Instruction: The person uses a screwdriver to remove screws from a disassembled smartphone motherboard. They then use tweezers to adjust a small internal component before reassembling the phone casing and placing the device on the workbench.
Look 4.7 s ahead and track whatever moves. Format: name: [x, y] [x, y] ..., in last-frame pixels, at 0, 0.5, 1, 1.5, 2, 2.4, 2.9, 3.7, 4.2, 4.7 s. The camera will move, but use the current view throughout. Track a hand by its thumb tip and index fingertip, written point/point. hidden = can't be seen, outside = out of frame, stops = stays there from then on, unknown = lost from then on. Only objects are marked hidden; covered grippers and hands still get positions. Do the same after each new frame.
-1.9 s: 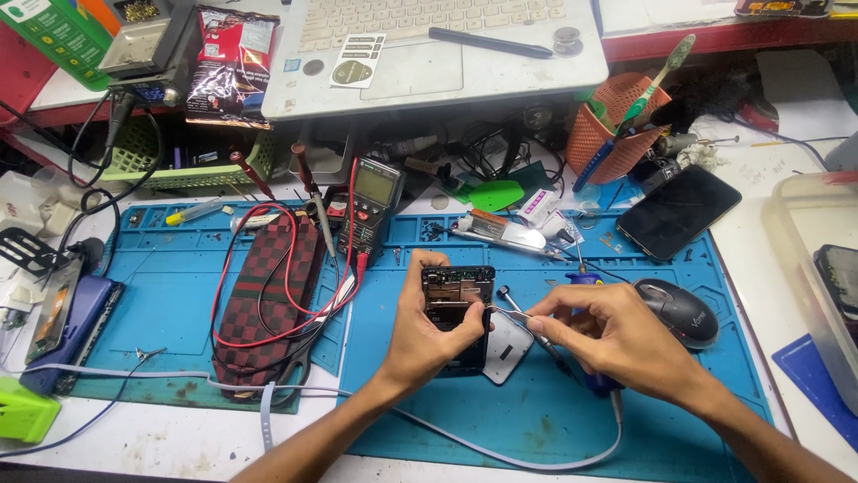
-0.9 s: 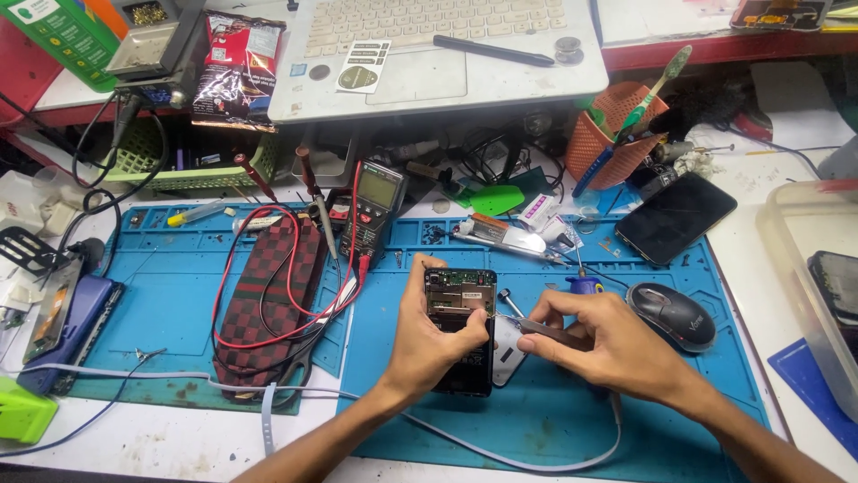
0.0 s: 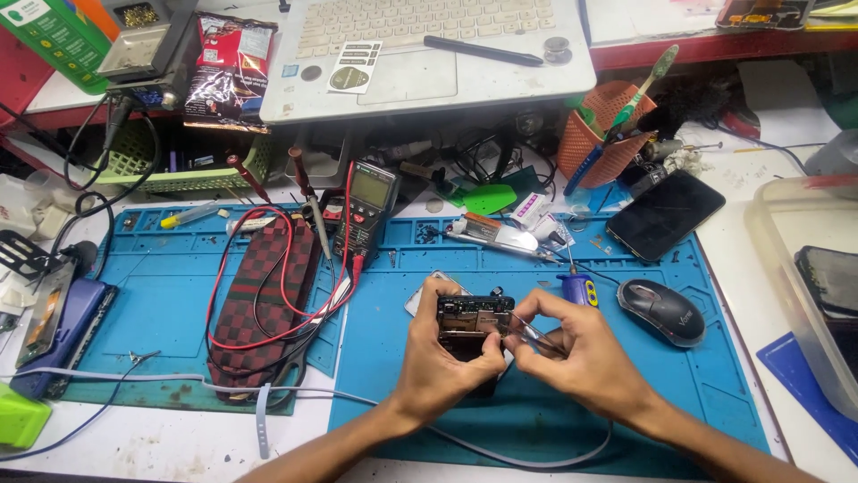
opened black smartphone: [473, 335] [479, 335] [455, 307] [456, 314] stops
black computer mouse: [661, 311] [661, 311] [661, 311] [661, 311] [655, 309] [647, 325] [648, 325] [645, 334] stops
left hand: [498, 342]/[465, 306] [506, 343]/[474, 312] [474, 284]/[448, 252] [468, 284]/[446, 244] [466, 280]/[448, 248] [470, 285]/[452, 258] stops
right hand: [506, 345]/[515, 338] [505, 346]/[522, 337] [609, 178]/[609, 160] [634, 140]/[681, 90] [635, 331]/[638, 281] [624, 349]/[620, 295] [624, 346]/[621, 296] [625, 353]/[619, 305] stops

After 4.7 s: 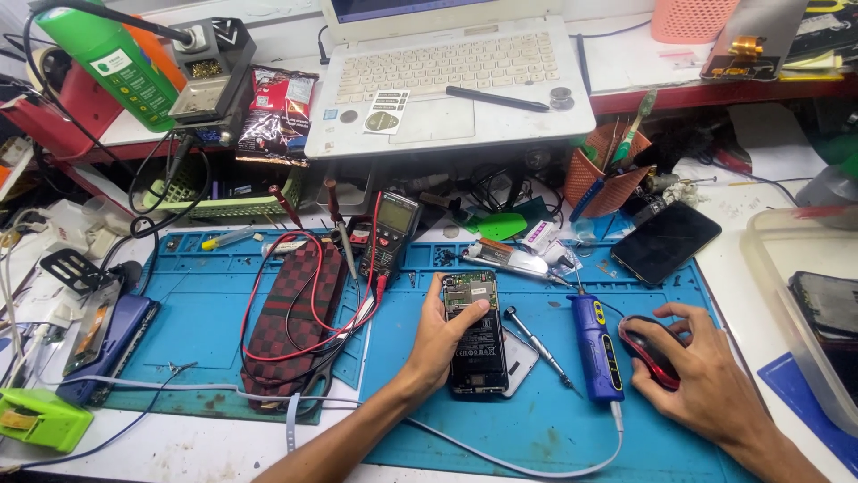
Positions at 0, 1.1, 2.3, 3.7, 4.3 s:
opened black smartphone: [475, 333] [472, 331] [468, 295] [446, 295] [449, 298]
left hand: [486, 302]/[471, 281] [484, 301]/[467, 276] [462, 281]/[464, 264] [460, 294]/[456, 279] [465, 300]/[465, 286]
right hand: [635, 373]/[627, 325] [632, 374]/[627, 325] [614, 324]/[622, 284] [517, 301]/[518, 296] [512, 313]/[512, 309]

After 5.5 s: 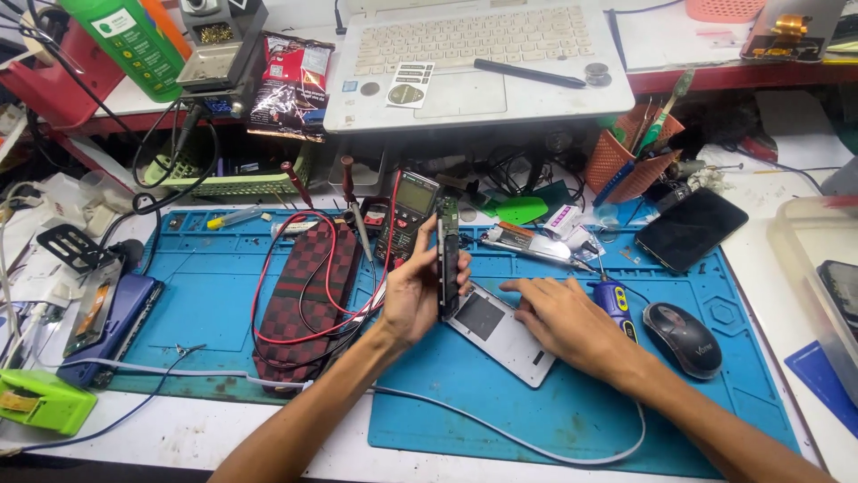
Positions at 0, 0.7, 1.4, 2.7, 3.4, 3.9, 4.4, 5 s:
opened black smartphone: [448, 260] [493, 275] [506, 280] [522, 322] [503, 280] [508, 286] [513, 300] [504, 282]
silver phone back cover: [501, 333] [522, 296] [531, 282] hidden hidden [512, 267] [514, 297] [507, 278]
left hand: [434, 249]/[446, 220] [485, 286]/[475, 236] [484, 290]/[479, 242] [496, 294]/[504, 276] [468, 260]/[474, 248] [477, 276]/[486, 262] [482, 313]/[505, 294] [490, 293]/[459, 240]
right hand: [518, 312]/[504, 291] [530, 291]/[524, 264] [532, 286]/[528, 258] [526, 298]/[506, 276] [517, 322]/[520, 242] [540, 281]/[525, 270] [539, 306]/[527, 288] [549, 287]/[540, 278]

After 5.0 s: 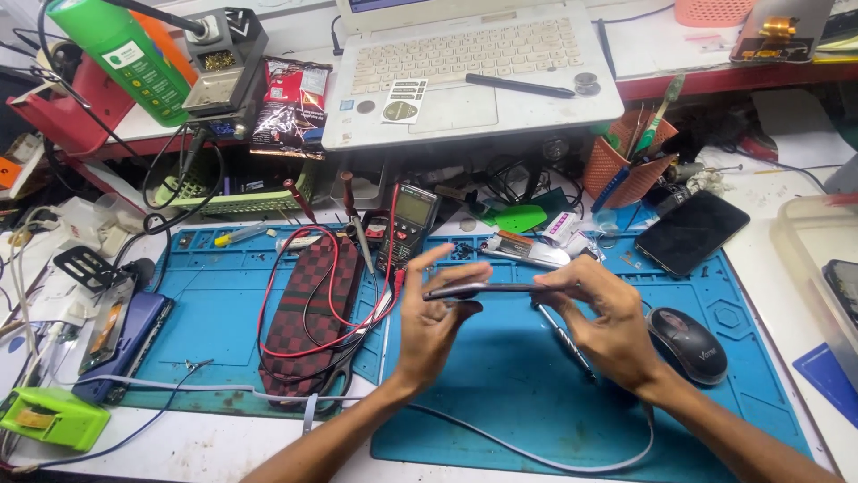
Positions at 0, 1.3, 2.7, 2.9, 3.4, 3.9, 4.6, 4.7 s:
opened black smartphone: [499, 290] [506, 305] [515, 292] [510, 298] [518, 317] [542, 304] [703, 220] [755, 223]
silver phone back cover: [496, 286] [506, 302] [509, 290] [505, 296] [511, 322] [540, 299] hidden hidden
left hand: [485, 301]/[453, 249] [494, 306]/[497, 304] [491, 300]/[495, 273] [490, 302]/[500, 279] [488, 316]/[499, 294] [502, 304]/[517, 287] [672, 239]/[670, 190] [740, 240]/[741, 184]
right hand: [544, 293]/[535, 285] [530, 303]/[515, 302] [545, 291]/[526, 289] [545, 294]/[529, 290] [533, 314]/[513, 300] [534, 310]/[531, 297] [714, 176]/[734, 151] [781, 171]/[794, 161]

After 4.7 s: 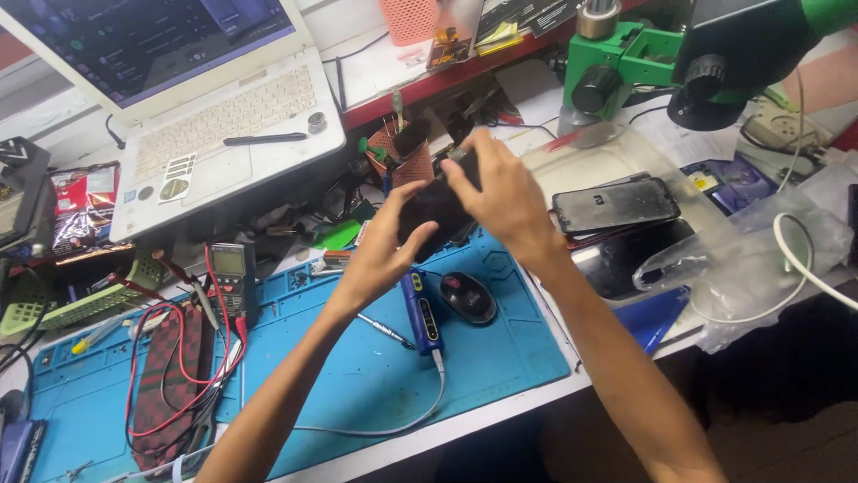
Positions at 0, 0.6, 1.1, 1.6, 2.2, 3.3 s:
opened black smartphone: [440, 208] [584, 165] [580, 170] [570, 167] stops
worn gray phone housing: [614, 205] [614, 205] [614, 205] [588, 209] [583, 211] [589, 198]
left hand: [435, 224]/[427, 180] [553, 169]/[554, 143] [559, 179]/[558, 160] [554, 239]/[563, 195] [563, 254]/[561, 191] [548, 240]/[571, 170]
right hand: [446, 164]/[461, 151] [600, 156]/[613, 125] [613, 179]/[612, 172] [616, 187]/[631, 180] [607, 189]/[638, 179] [615, 173]/[642, 164]

